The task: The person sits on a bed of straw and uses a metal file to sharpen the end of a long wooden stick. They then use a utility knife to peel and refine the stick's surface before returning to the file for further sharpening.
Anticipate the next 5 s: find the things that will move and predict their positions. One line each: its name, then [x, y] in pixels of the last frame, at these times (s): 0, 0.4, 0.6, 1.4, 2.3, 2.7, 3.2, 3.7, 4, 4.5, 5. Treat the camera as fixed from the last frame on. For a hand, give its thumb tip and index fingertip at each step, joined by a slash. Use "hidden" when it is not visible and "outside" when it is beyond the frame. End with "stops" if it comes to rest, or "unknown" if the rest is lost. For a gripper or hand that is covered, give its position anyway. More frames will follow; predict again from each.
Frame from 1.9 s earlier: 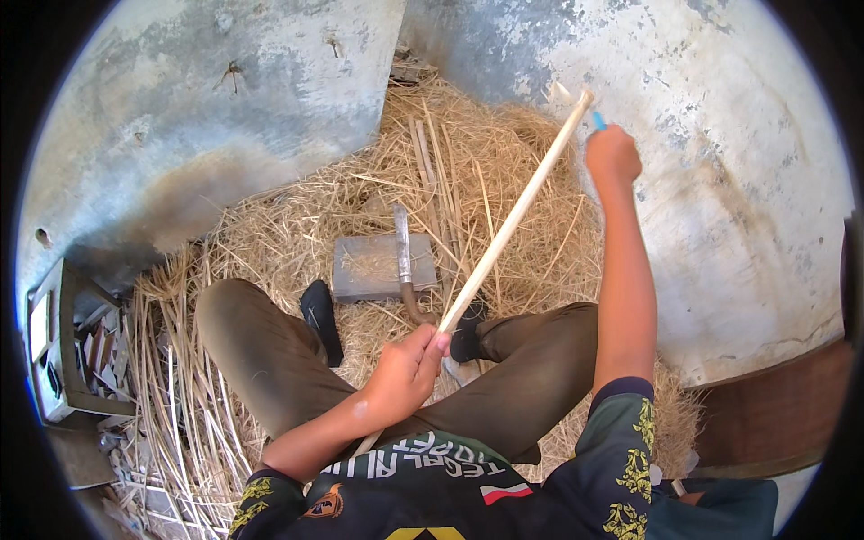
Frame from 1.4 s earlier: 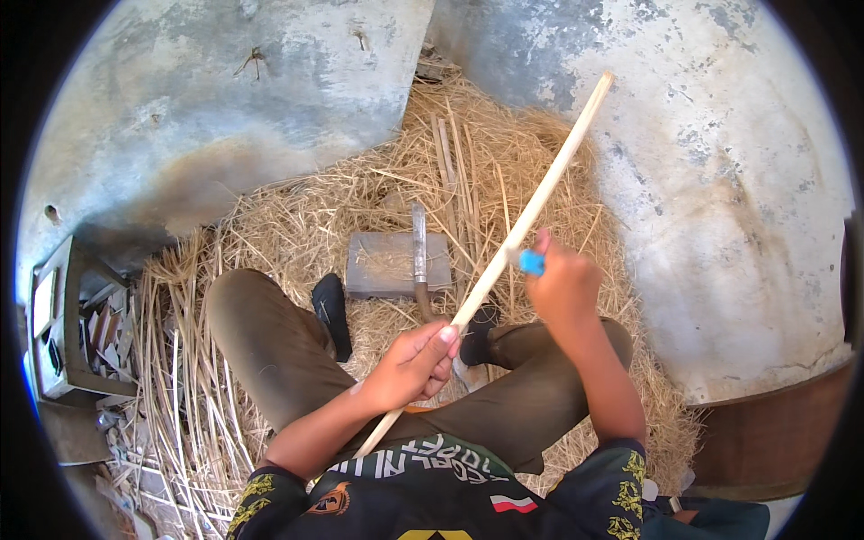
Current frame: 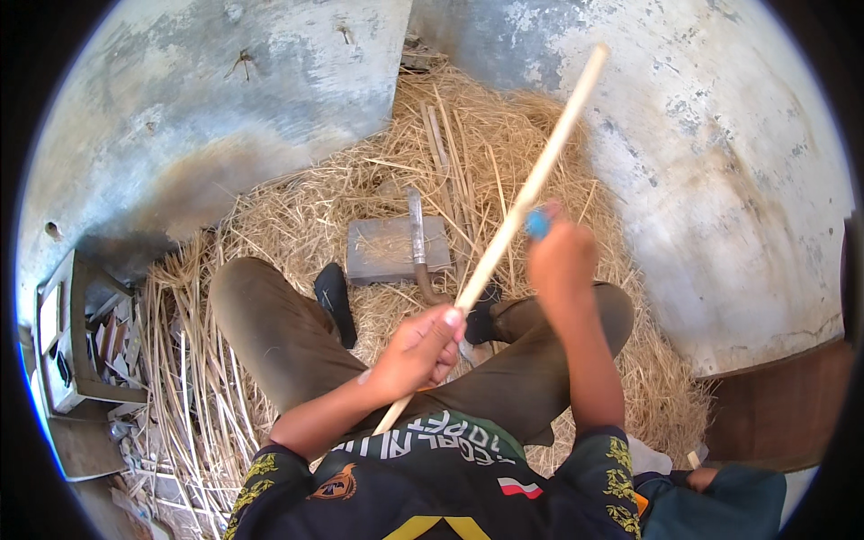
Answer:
long pale bamboo stick: [498, 246] [467, 246] [435, 251] [419, 241] [427, 233] [420, 230] [413, 241] [412, 224] [410, 226] [411, 226] [451, 252]
blue utility knife: [539, 224] [555, 212] [510, 233] [474, 227] [500, 209] [493, 220] [453, 253] [445, 260] [440, 273] [494, 219] [495, 228]
left hand: [455, 314]/[456, 343] [450, 292]/[451, 295] [433, 276]/[430, 272] [418, 260]/[412, 247] [410, 258]/[433, 254] [406, 253]/[421, 242] [402, 253]/[407, 234] [393, 253]/[399, 238] [402, 260]/[403, 242] [403, 257]/[417, 240] [445, 293]/[453, 283]
right hand: [554, 206]/[552, 231] [554, 206]/[555, 204] [517, 225]/[511, 220] [502, 244]/[482, 227] [519, 228]/[499, 214] [519, 259]/[501, 211] [486, 283]/[461, 246] [478, 283]/[454, 252] [473, 299]/[444, 258] [507, 244]/[494, 215] [484, 231]/[491, 239]

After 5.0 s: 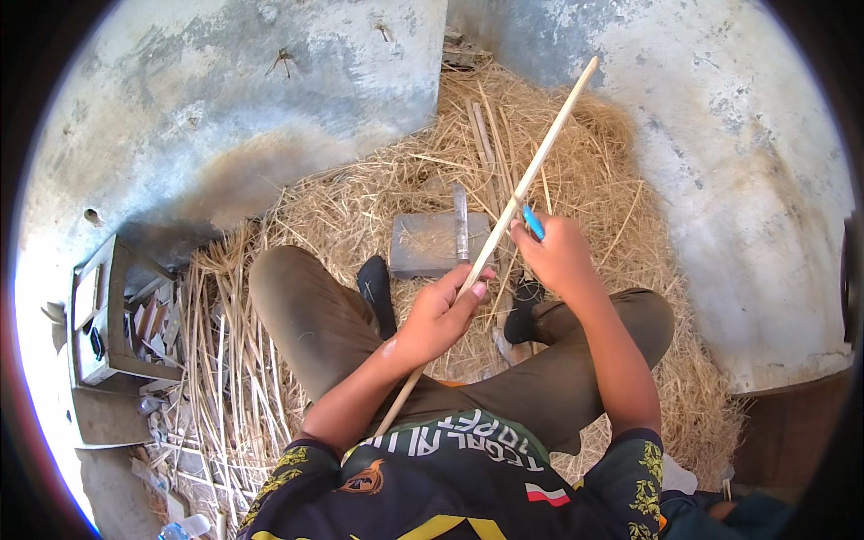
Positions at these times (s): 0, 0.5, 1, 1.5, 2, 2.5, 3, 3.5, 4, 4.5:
long pale bamboo stick: [489, 247] [496, 251] [539, 272] [487, 242] [483, 244] [521, 262] [524, 262] [459, 249] [481, 256] [480, 251]
blue utility knife: [535, 224] [542, 202] [660, 158] [539, 193] [528, 185] [615, 152] [620, 153] [492, 210] [532, 173] [531, 190]
left hand: [481, 288]/[490, 278] [485, 297]/[492, 290] [505, 326]/[512, 321] [476, 278]/[484, 292] [474, 280]/[475, 290] [496, 316]/[486, 320] [496, 303]/[490, 325] [452, 256]/[451, 287] [471, 275]/[470, 305] [467, 274]/[463, 305]
right hand: [523, 227]/[530, 236] [557, 185]/[561, 209] [661, 161]/[659, 177] [544, 181]/[552, 202] [535, 175]/[541, 201] [623, 166]/[624, 172] [615, 157]/[615, 172] [494, 201]/[503, 221] [540, 177]/[543, 187] [534, 194]/[541, 201]

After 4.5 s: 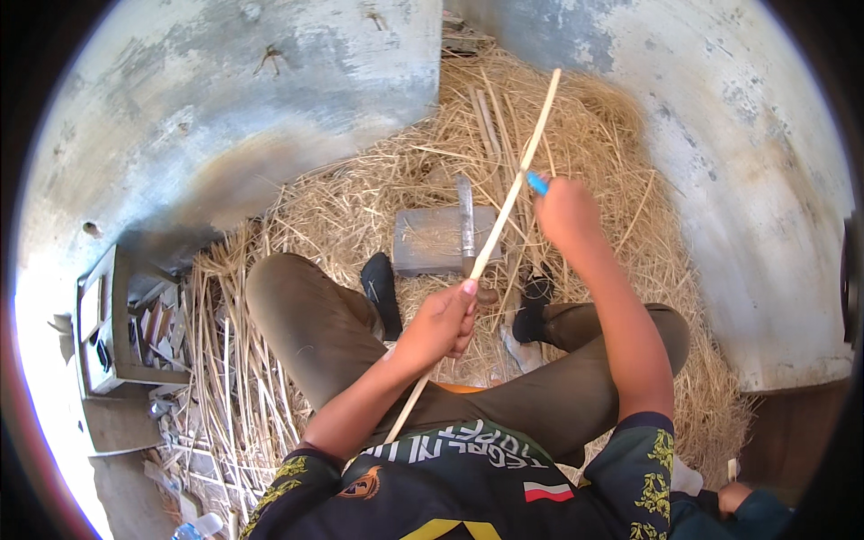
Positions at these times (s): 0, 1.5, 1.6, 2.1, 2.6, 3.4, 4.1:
long pale bamboo stick: [483, 256] [484, 253] [491, 254] [515, 251] [516, 251] [490, 243] [534, 251]
blue utility knife: [539, 185] [521, 211] [538, 185] [585, 194] [575, 167] [527, 213] [626, 142]
left hand: [469, 281]/[466, 314] [470, 284]/[480, 310] [480, 297]/[478, 329] [484, 299]/[486, 327] [484, 303]/[480, 334] [468, 285]/[466, 316] [491, 323]/[485, 351]
right hand: [541, 190]/[549, 197] [530, 193]/[538, 214] [562, 179]/[565, 198] [586, 187]/[591, 213] [575, 172]/[580, 186] [537, 200]/[546, 219] [625, 146]/[625, 161]

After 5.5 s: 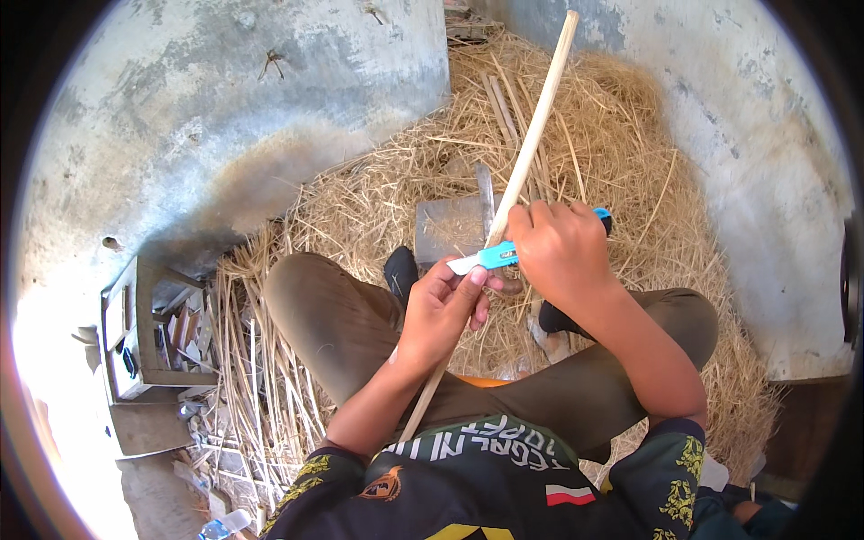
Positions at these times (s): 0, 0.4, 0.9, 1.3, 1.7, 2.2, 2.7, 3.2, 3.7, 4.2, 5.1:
long pale bamboo stick: [498, 227] [464, 217] [452, 207] [441, 208] [425, 207] [431, 206] [446, 204] [433, 201] [424, 207] [428, 218] [433, 227]
blue utility knife: [509, 252] [502, 245] [480, 237] [469, 241] [455, 240] [456, 234] [458, 253] [461, 246] [452, 250] [474, 226] [502, 224]
left hand: [477, 270]/[486, 266] [452, 253]/[461, 249] [434, 243]/[446, 242] [428, 238]/[435, 238] [417, 231]/[427, 237] [421, 232]/[429, 233] [433, 241]/[438, 245] [443, 243]/[444, 241] [418, 237]/[431, 239] [445, 245]/[442, 223] [426, 234]/[441, 242]
right hand: [519, 233]/[531, 235] [528, 258]/[551, 252] [502, 257]/[519, 259] [489, 258]/[498, 251] [488, 254]/[483, 256] [497, 253]/[489, 244] [483, 294]/[458, 273] [476, 269]/[462, 275] [473, 269]/[453, 276] [492, 246]/[483, 251] [507, 214]/[500, 241]

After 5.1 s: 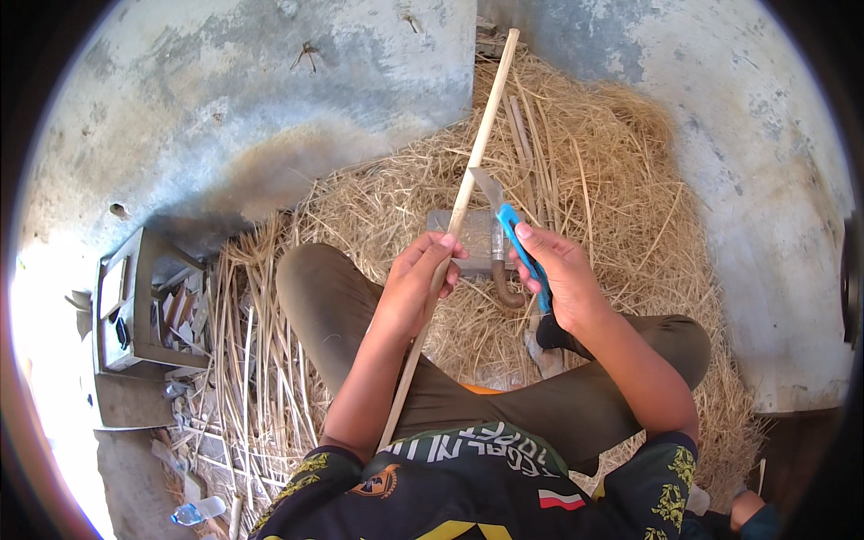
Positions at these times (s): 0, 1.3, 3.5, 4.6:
long pale bamboo stick: [452, 232] [287, 225] [451, 83] [433, 90]
blue utility knife: [517, 236] hidden [553, 227] [553, 227]
machete with curved wooden handle: [498, 251] [498, 251] [503, 239] [488, 209]
left hand: [445, 238]/[457, 247] [377, 203]/[400, 188] unknown
right hand: [523, 227]/[513, 252] [545, 215]/[555, 199] [506, 245]/[516, 252] [463, 281]/[476, 294]

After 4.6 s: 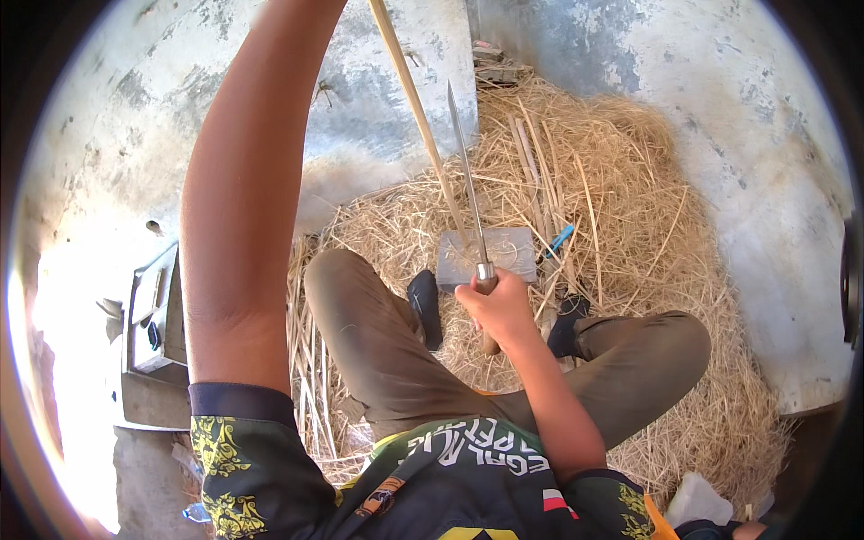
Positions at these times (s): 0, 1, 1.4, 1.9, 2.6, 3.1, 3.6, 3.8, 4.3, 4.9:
long pale bamboo stick: [420, 119] [259, 129] [252, 156] [253, 121] [283, 225] [284, 231] [277, 232] [272, 234] [265, 238] [267, 247]
machete with curved wooden handle: [475, 216] [447, 154] [394, 185] [397, 170] [506, 146] [506, 172] [496, 212] [500, 189] [513, 177] [507, 128]
right hand: [461, 284]/[474, 295] [468, 272]/[488, 272] [450, 316]/[467, 323] [440, 186]/[457, 161] [521, 100]/[526, 99] [523, 130]/[529, 137] [518, 167]/[525, 175] [516, 158]/[522, 165] [520, 145]/[527, 149] [531, 64]/[548, 79]

